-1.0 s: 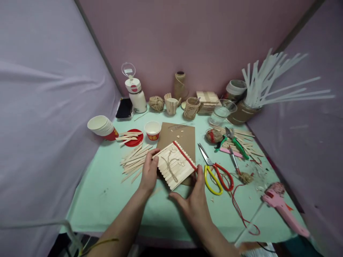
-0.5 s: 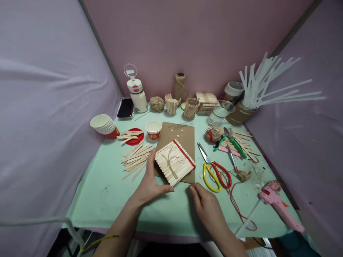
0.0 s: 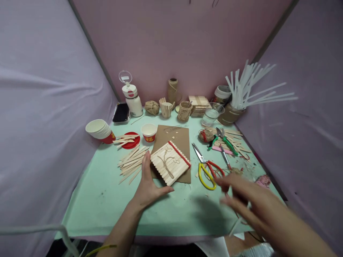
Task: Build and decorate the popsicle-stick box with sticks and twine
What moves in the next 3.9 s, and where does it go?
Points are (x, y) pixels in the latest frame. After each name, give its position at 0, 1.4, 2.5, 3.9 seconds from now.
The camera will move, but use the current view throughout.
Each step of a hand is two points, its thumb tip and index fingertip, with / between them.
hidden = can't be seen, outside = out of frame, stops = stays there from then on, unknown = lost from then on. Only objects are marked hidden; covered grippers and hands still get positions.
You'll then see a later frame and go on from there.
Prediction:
scissors with red and yellow handles: (204, 165) (205, 164) (257, 192) (217, 178)
left hand: (172, 188)/(150, 154) (170, 184)/(160, 155) (184, 204)/(187, 194) (133, 166)/(134, 163)
right hand: (221, 197)/(213, 185) (213, 177)/(213, 176) (243, 201)/(242, 193) (206, 178)/(208, 179)

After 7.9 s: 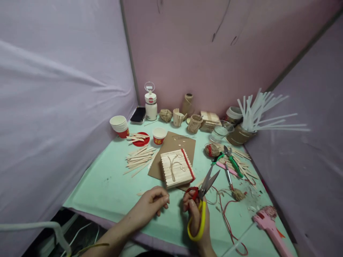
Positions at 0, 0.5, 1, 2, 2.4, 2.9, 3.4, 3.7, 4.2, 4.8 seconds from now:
scissors with red and yellow handles: (200, 198) (208, 188) (203, 215) (200, 196) (200, 197) (200, 196) (188, 211) (180, 221) (173, 230) (171, 224)
wooden popsicle stick: hidden hidden hidden hidden hidden hidden (151, 165) (162, 191) (159, 212) (158, 219)
left hand: (172, 197)/(168, 203) (185, 180)/(184, 188) (276, 161)/(267, 169) (139, 159)/(140, 159) (139, 152)/(140, 154) (143, 159)/(143, 162) (151, 167)/(153, 161) (167, 185)/(166, 186) (166, 197)/(164, 197) (166, 198)/(162, 201)
right hand: (191, 197)/(189, 195) (199, 187)/(194, 187) (197, 201)/(197, 207) (194, 195)/(191, 201) (194, 197)/(192, 201) (194, 195)/(191, 199) unknown

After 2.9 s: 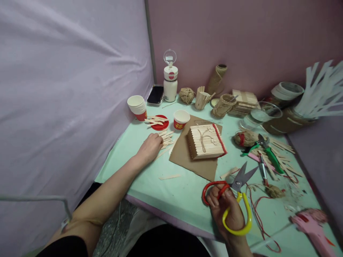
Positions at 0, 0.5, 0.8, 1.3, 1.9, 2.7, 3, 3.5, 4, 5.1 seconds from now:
scissors with red and yellow handles: (233, 190) (219, 203) (209, 212) (201, 218) (199, 213) (197, 211) (197, 211) (199, 213) (199, 213) (243, 214)
wooden popsicle stick: hidden (175, 152) (189, 180) (186, 200) (185, 206) (184, 206) (185, 206) (186, 206) (187, 207) (200, 178)
left hand: (163, 143)/(163, 146) (176, 155)/(177, 147) (195, 175)/(193, 175) (194, 186)/(190, 185) (192, 187)/(187, 188) (192, 188)/(186, 190) (192, 188)/(187, 190) (193, 188)/(187, 190) (195, 188)/(188, 191) (201, 177)/(198, 180)

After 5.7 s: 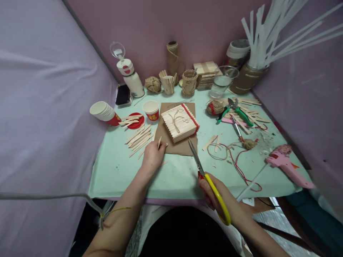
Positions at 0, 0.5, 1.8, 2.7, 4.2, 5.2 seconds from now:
scissors with red and yellow handles: (205, 176) (201, 177) (193, 179) (192, 182) (187, 182) (178, 183)
wooden popsicle stick: (159, 143) (147, 145) hidden hidden (168, 174) (165, 175)
left hand: (165, 144)/(164, 148) (153, 144)/(154, 148) (136, 154)/(138, 155) (134, 165)/(136, 165) (167, 164)/(167, 164) (165, 165)/(165, 167)
right hand: (199, 178)/(203, 190) (194, 180)/(200, 191) (187, 181)/(193, 192) (184, 186)/(193, 195) (184, 199)/(188, 184) (177, 200)/(182, 189)

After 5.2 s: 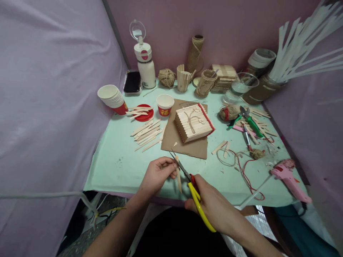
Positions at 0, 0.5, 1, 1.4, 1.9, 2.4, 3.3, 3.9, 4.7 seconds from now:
scissors with red and yellow handles: (191, 184) (191, 184) (191, 182) (192, 182) (192, 185) (195, 185) (205, 168) stops
wooden popsicle stick: (178, 175) (178, 177) (178, 178) (179, 178) (180, 184) (160, 164) hidden hidden hidden
small cut wooden stick tip: (175, 144) (175, 144) (175, 144) (175, 144) (175, 144) (175, 144) hidden hidden (201, 158)
small cut wooden stick tip: hidden hidden hidden hidden hidden hidden hidden (217, 148) (205, 160)
left hand: (179, 164)/(177, 166) (180, 164)/(178, 167) (180, 164)/(178, 166) (180, 164)/(178, 166) (181, 170)/(179, 172) (162, 153)/(162, 153) (178, 142)/(179, 142) (175, 140)/(176, 142) (206, 158)/(200, 152)
right hand: (188, 202)/(193, 190) (185, 190)/(193, 194) (183, 185)/(193, 195) (183, 184)/(193, 194) (183, 187)/(195, 197) (190, 188)/(200, 191) (215, 141)/(212, 143) (220, 145)/(218, 146) (210, 158)/(206, 155)

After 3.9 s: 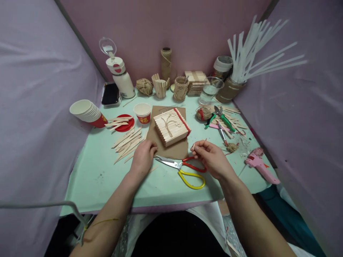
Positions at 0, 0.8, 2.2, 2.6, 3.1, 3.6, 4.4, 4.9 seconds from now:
small cut wooden stick tip: hidden (178, 161) (181, 161) (182, 160) (182, 161) (181, 161) (185, 169) (183, 166)
small cut wooden stick tip: (192, 148) (183, 162) (185, 163) (184, 159) (184, 160) (183, 160) (186, 167) (187, 163)
left hand: (155, 147)/(157, 149) (182, 160)/(178, 155) (187, 161)/(184, 159) (186, 160)/(179, 157) (185, 161)/(180, 160) (184, 160)/(179, 159) (187, 168)/(186, 162) (186, 167)/(186, 165)
right hand: (193, 146)/(194, 147) (186, 160)/(184, 157) (190, 161)/(184, 161) (197, 156)/(194, 150) (185, 158)/(184, 161) (184, 159)/(184, 162) (189, 163)/(182, 161) (188, 162)/(189, 166)

